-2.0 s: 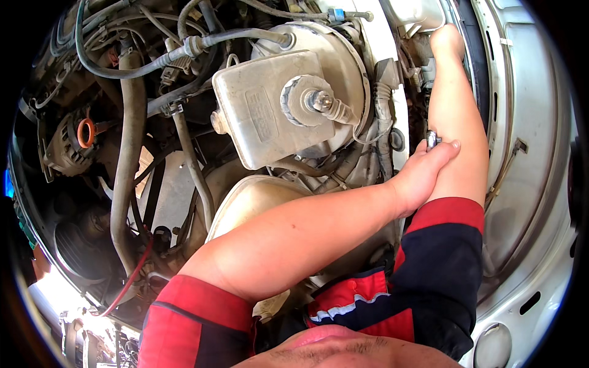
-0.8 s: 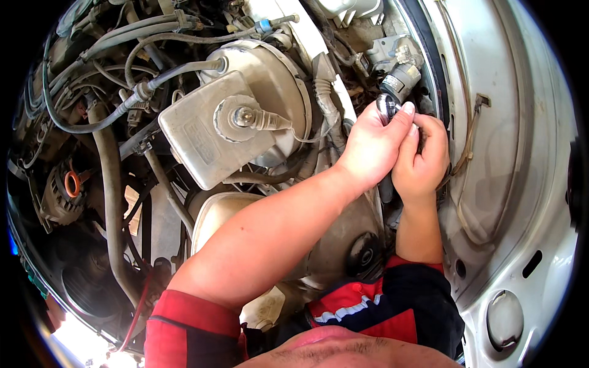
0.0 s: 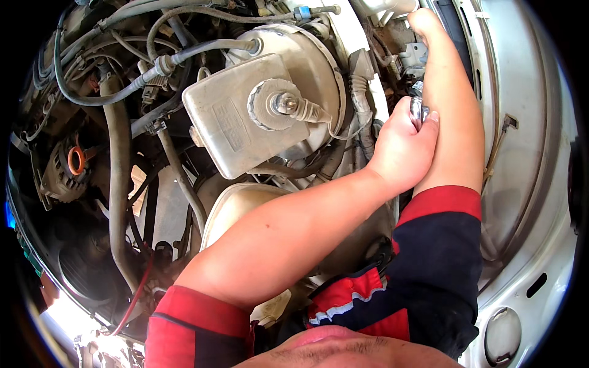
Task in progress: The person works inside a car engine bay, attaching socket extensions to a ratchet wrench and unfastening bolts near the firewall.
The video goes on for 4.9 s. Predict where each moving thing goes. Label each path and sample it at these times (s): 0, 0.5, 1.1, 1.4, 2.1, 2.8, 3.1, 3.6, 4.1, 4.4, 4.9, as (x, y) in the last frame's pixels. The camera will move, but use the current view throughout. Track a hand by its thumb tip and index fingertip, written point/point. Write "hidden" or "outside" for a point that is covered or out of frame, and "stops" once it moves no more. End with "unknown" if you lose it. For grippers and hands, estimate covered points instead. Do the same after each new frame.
chrome ratchet wrench: (417, 112) (424, 116) (410, 100) stops
left hand: (433, 115)/(429, 120) (437, 117)/(431, 120) (426, 102)/(418, 106) (425, 102)/(417, 106) stops

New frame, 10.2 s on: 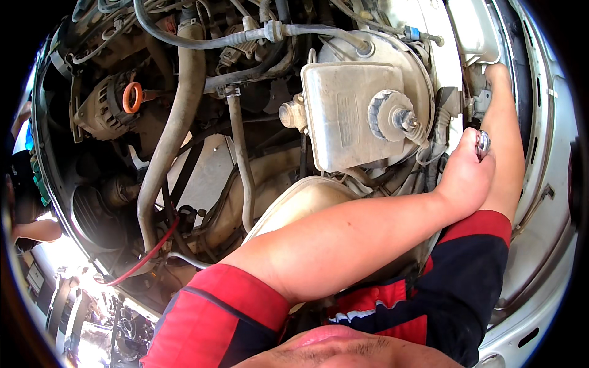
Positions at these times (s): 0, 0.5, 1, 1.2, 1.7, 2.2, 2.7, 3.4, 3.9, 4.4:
chrome ratchet wrench: (482, 144) (479, 145) (479, 142) (480, 142) (493, 163) (482, 150) (481, 160) (479, 157) (479, 162) (485, 169)
long chrome socket: hidden hidden hidden hidden hidden (500, 157) (494, 166) (519, 179) (506, 181) (503, 174)
left hand: (489, 152)/(482, 148) (489, 151)/(481, 149) (487, 150)/(480, 147) (487, 150)/(480, 147) (497, 175)/(489, 169) (496, 163)/(496, 164) (483, 184)/(497, 180) (489, 175)/(489, 149) (490, 176)/(488, 144) (490, 158)/(494, 151)
right hand: (490, 68)/(491, 68) (488, 69)/(488, 68) (487, 71)/(488, 71) (487, 71)/(487, 70) (489, 56)/(492, 55) (532, 150)/(512, 124) (490, 175)/(492, 160) (528, 187)/(521, 172) (509, 183)/(510, 170) (509, 174)/(505, 162)

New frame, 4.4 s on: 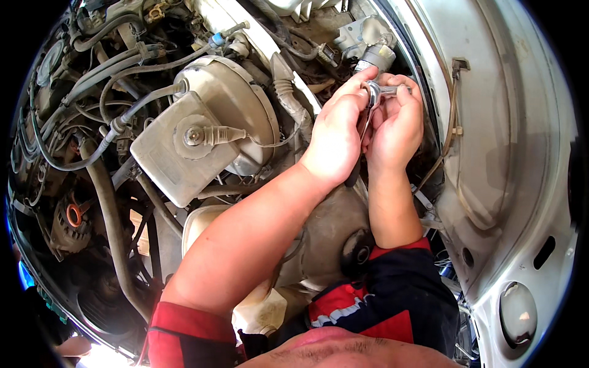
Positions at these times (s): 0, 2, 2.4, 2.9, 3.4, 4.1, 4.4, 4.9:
chrome ratchet wrench: (370, 99) (373, 109) (342, 93) (350, 98) (357, 105) (358, 105) (360, 107) (366, 112)
long chrome socket: (396, 90) (407, 112) (381, 85) (388, 94) (391, 104) (391, 104) (395, 107) (399, 116)
wiring connector with gray cable: (329, 54) (327, 27) (325, 33) (325, 33) (325, 35) (327, 34) (327, 36) (324, 26)
left hand: (358, 86)/(373, 75) (395, 110)/(390, 123) (359, 89)/(362, 84) (369, 95)/(370, 104) (373, 97)/(374, 107) (376, 97)/(375, 104) (377, 100)/(377, 110) (383, 107)/(378, 121)
right hand: (404, 85)/(392, 77) (319, 29)/(333, 12) (360, 113)/(362, 92) (361, 66)/(360, 55) (307, 6)/(307, 6) (315, 10)/(315, 13) (311, 7)/(308, 14) (313, 31)/(316, 15)

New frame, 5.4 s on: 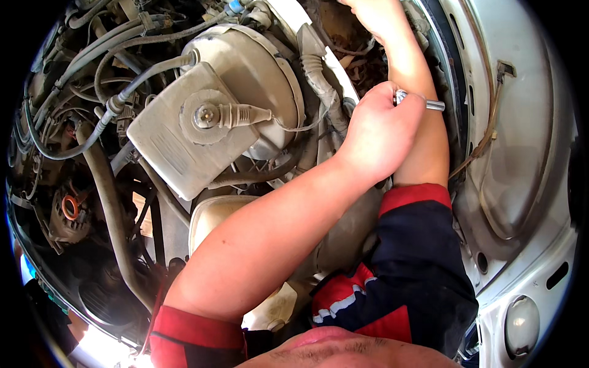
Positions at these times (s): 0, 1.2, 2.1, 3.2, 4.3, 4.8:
chrome ratchet wrench: (400, 98) (409, 101) (417, 99) (413, 101) (402, 101) (397, 99)
long chrome socket: (433, 105) (441, 111) (447, 111) (444, 112) (439, 117) (436, 116)
left hand: (417, 95)/(411, 111) (418, 103)/(408, 116) (420, 107)/(411, 118) (418, 101)/(405, 118) (412, 113)/(408, 118) (398, 108)/(407, 98)

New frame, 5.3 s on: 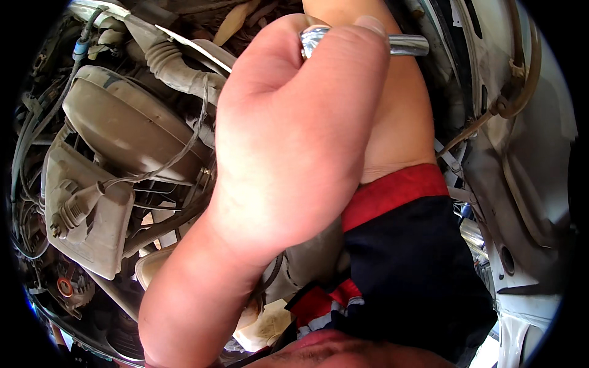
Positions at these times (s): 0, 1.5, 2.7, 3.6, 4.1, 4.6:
chrome ratchet wrench: (315, 40) (323, 45) (335, 49) (323, 57) stops
long chrome socket: (406, 44) (407, 45) (416, 51) (399, 55) stops
left hand: (334, 49)/(348, 32) (383, 10)/(372, 63) (382, 35)/(375, 64) (364, 36)/(366, 48) (364, 41)/(357, 67) (362, 43)/(356, 67)

